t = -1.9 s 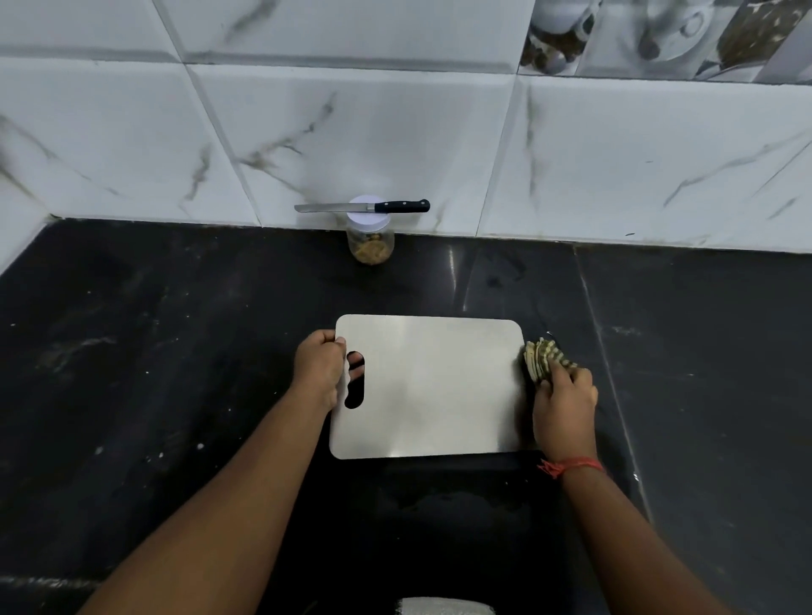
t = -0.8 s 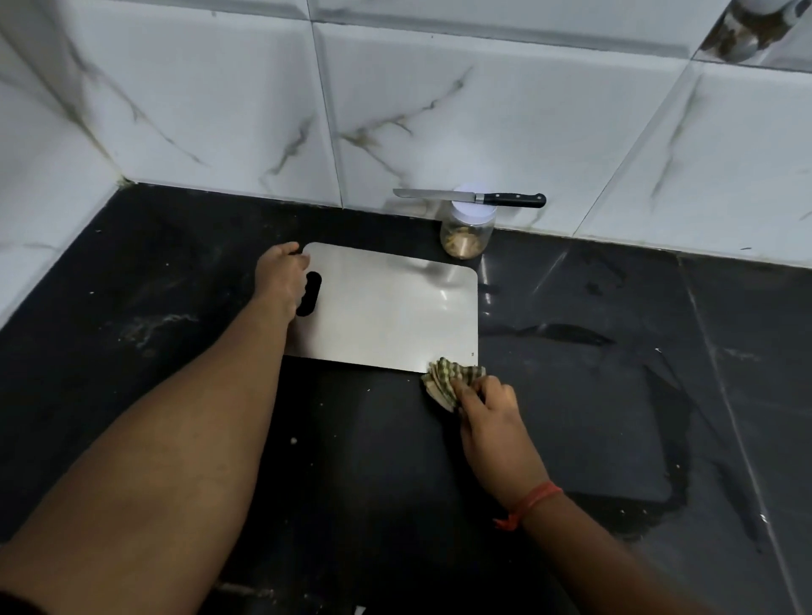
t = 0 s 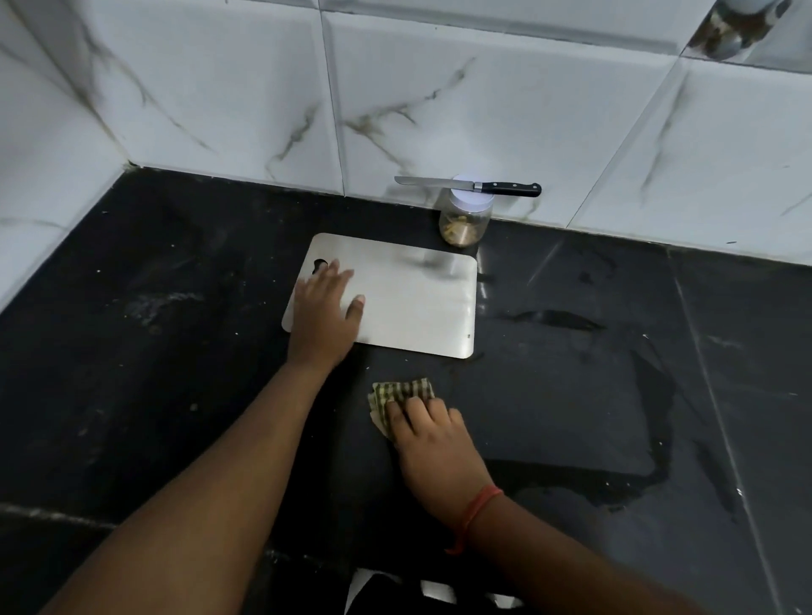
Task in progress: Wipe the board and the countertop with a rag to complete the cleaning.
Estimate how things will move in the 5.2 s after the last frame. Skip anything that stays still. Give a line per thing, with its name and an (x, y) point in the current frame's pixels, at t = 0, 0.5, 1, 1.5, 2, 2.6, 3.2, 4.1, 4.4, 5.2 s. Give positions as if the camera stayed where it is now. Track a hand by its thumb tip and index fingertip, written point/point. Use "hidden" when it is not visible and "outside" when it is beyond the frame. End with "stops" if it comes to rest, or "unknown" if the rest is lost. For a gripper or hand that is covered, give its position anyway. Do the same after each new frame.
green checkered rag: (400, 402) (365, 488) (381, 465) (412, 446) (464, 456) (529, 475) (590, 524) (668, 459) (575, 447) hidden
left hand: (357, 299)/(350, 277) (350, 411)/(326, 376) (337, 468)/(298, 428) (345, 505)/(308, 465) (377, 494)/(340, 459) (456, 487)/(421, 441) (542, 482)/(511, 430) (600, 478)/(565, 422) (542, 443)/(512, 397) (392, 356)/(367, 328)
right hand: (399, 443)/(396, 405) (383, 496)/(361, 452) (400, 496)/(385, 444) (431, 473)/(420, 426) (485, 482)/(472, 436) (553, 505)/(539, 456) (615, 563)/(601, 507) (688, 492)/(683, 448) (593, 477)/(585, 429) (402, 425)/(387, 383)

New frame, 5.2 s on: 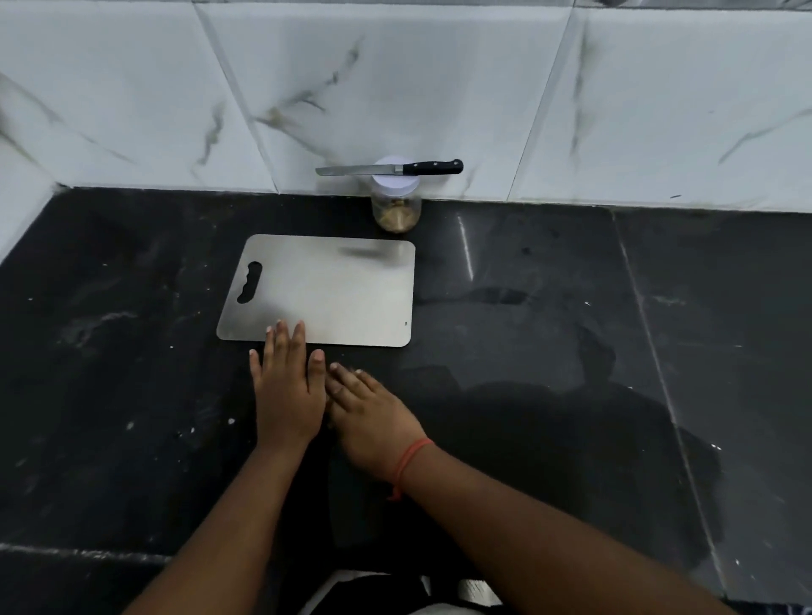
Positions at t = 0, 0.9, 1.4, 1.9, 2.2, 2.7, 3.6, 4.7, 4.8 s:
green checkered rag: hidden (452, 324) (486, 351) (589, 320) (611, 335) (663, 352) (439, 299) (648, 365) (612, 385)
left hand: (314, 351)/(296, 324) (388, 336)/(376, 306) (440, 327)/(429, 296) (454, 323)/(442, 292) (458, 322)/(444, 291) (494, 332)/(484, 299) (425, 356)/(410, 321) (529, 361)/(516, 323) (546, 366)/(534, 327)
right hand: (335, 418)/(320, 377) (467, 345)/(466, 310) (506, 373)/(503, 335) (594, 342)/(609, 313) (617, 356)/(631, 332) (677, 371)/(696, 354) (449, 322)/(450, 288) (665, 391)/(676, 358) (636, 411)/(636, 373)

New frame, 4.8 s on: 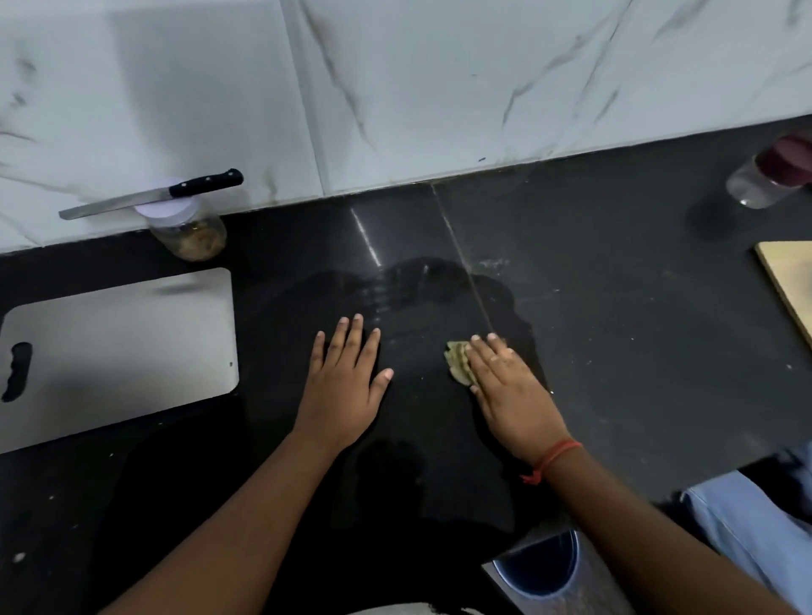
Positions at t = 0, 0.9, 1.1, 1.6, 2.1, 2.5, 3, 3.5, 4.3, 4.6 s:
steel cutting board: (114, 356) (114, 356) (114, 356) (114, 356) (114, 356) (114, 356) (114, 356) (114, 356) (116, 359) (133, 364)
green checkered rag: (461, 361) (504, 415) (462, 388) (371, 255) (354, 213) (366, 213) (379, 227) stops
left hand: (386, 369)/(371, 329) (415, 379)/(396, 339) (387, 382)/(367, 344) (331, 377)/(312, 341) (319, 342)/(301, 311) (330, 339)/(313, 309) (260, 350)/(239, 318) (111, 394)/(82, 364) outside outside
right hand: (479, 384)/(474, 347) (527, 443)/(515, 401) (487, 413)/(475, 375) (396, 265)/(381, 235) (363, 214)/(362, 187) (342, 248)/(362, 211) (290, 309)/(304, 293) (213, 344)/(240, 337) (234, 335)/(223, 340) (247, 339)/(232, 335)

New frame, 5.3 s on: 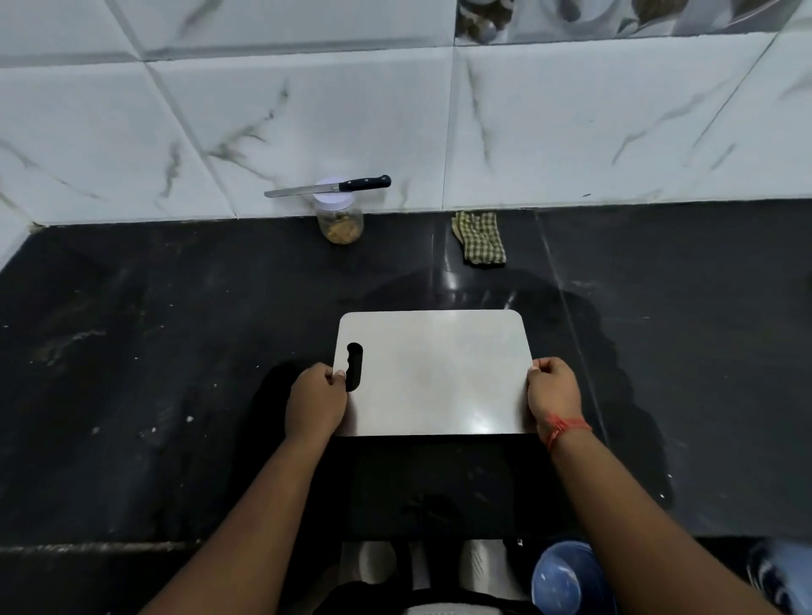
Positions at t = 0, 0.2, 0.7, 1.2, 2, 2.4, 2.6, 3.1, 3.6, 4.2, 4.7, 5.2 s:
steel cutting board: (434, 370) (446, 377) (452, 392) (451, 397) stops
clear jar with lavender lid: (339, 214) (339, 214) (339, 214) (339, 214) (339, 214) (339, 214) (339, 214) (339, 214) (344, 209) (360, 216) (428, 287) (463, 320)
black-handled knife: (330, 188) (330, 188) (330, 188) (330, 188) (330, 188) (330, 188) (330, 188) (330, 188) (337, 184) (354, 194) (423, 263) (458, 296)
left hand: (336, 370)/(337, 385) (349, 382)/(346, 397) (359, 393)/(352, 409) (359, 394)/(346, 411) (361, 368)/(353, 376) (356, 327)/(343, 316) (344, 284)/(328, 273) (315, 193)/(324, 214) (316, 180)/(330, 186) (337, 196)/(352, 200) (404, 262)/(421, 268) (440, 297)/(455, 304)
right hand: (536, 372)/(527, 372) (553, 377)/(543, 378) (554, 390)/(553, 395) (548, 395)/(552, 390) (505, 373)/(518, 358) (448, 337)/(461, 321) (410, 298)/(423, 287) (353, 190)/(363, 206) (367, 174)/(360, 178) (385, 178)/(370, 181) (462, 249)/(447, 254) (502, 287)/(486, 292)

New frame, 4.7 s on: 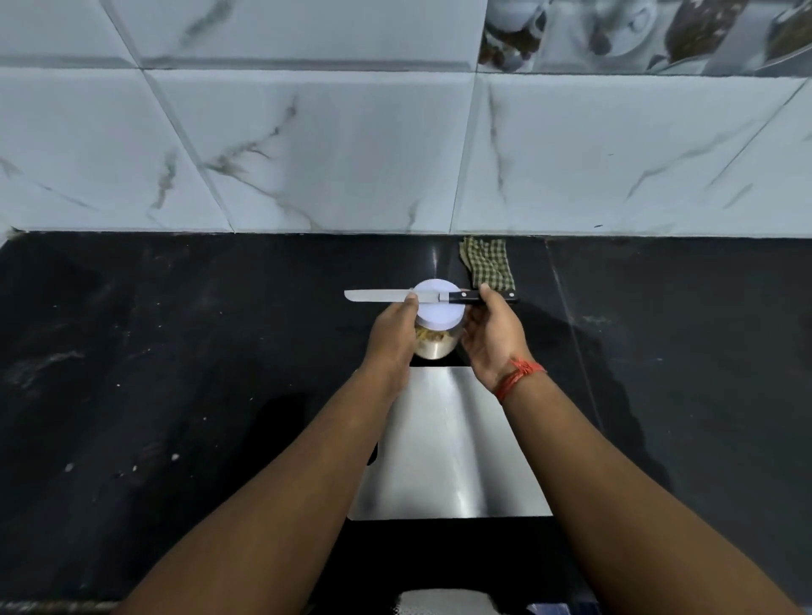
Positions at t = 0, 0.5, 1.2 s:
clear jar with lavender lid: (436, 322) (473, 360) (470, 362)
black-handled knife: (433, 297) (470, 335) (478, 337)
left hand: (412, 295)/(430, 301) (450, 335)/(466, 342) (429, 337)/(446, 336)
right hand: (477, 287)/(460, 292) (518, 330)/(501, 335) (528, 330)/(512, 334)

